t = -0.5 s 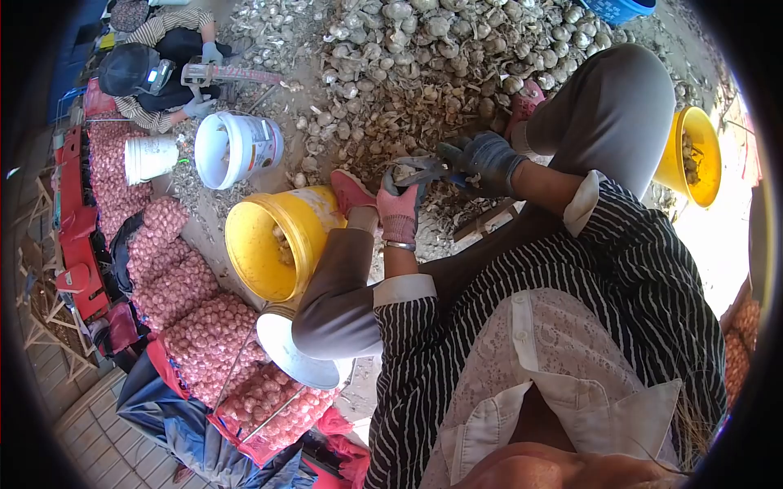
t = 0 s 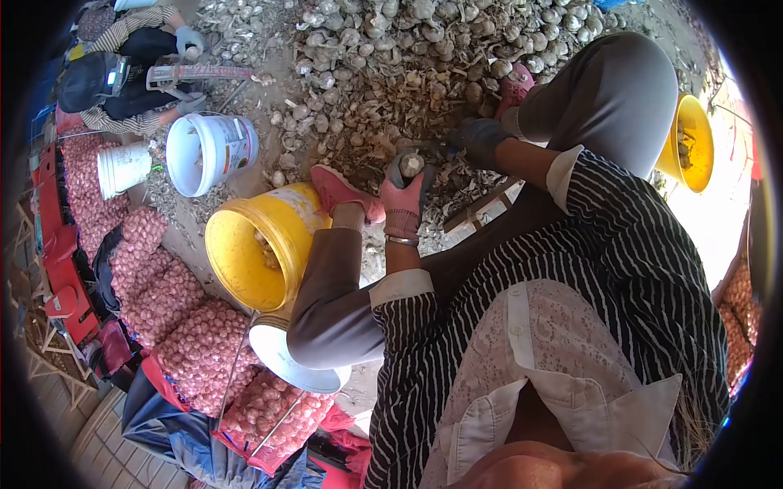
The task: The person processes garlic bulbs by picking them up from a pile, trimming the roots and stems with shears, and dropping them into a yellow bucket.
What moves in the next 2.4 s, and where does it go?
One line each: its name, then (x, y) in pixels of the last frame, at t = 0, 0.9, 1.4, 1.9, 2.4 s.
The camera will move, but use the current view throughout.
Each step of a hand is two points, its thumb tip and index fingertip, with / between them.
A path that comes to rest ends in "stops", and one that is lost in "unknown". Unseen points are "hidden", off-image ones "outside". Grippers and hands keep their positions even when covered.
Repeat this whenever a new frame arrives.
blue and red handled shears: (448, 148) (434, 164) (441, 121) (424, 122) (431, 124)
garlic bulb: (411, 163) (380, 167) (265, 235) hidden hidden
left hand: (421, 170)/(405, 154) (375, 172)/(378, 164) (279, 236)/(273, 213) (357, 147)/(349, 142) (373, 120)/(356, 121)
right hand: (468, 159)/(460, 144) (438, 181)/(437, 165) (428, 136)/(430, 151) (422, 130)/(418, 140) (429, 138)/(427, 134)

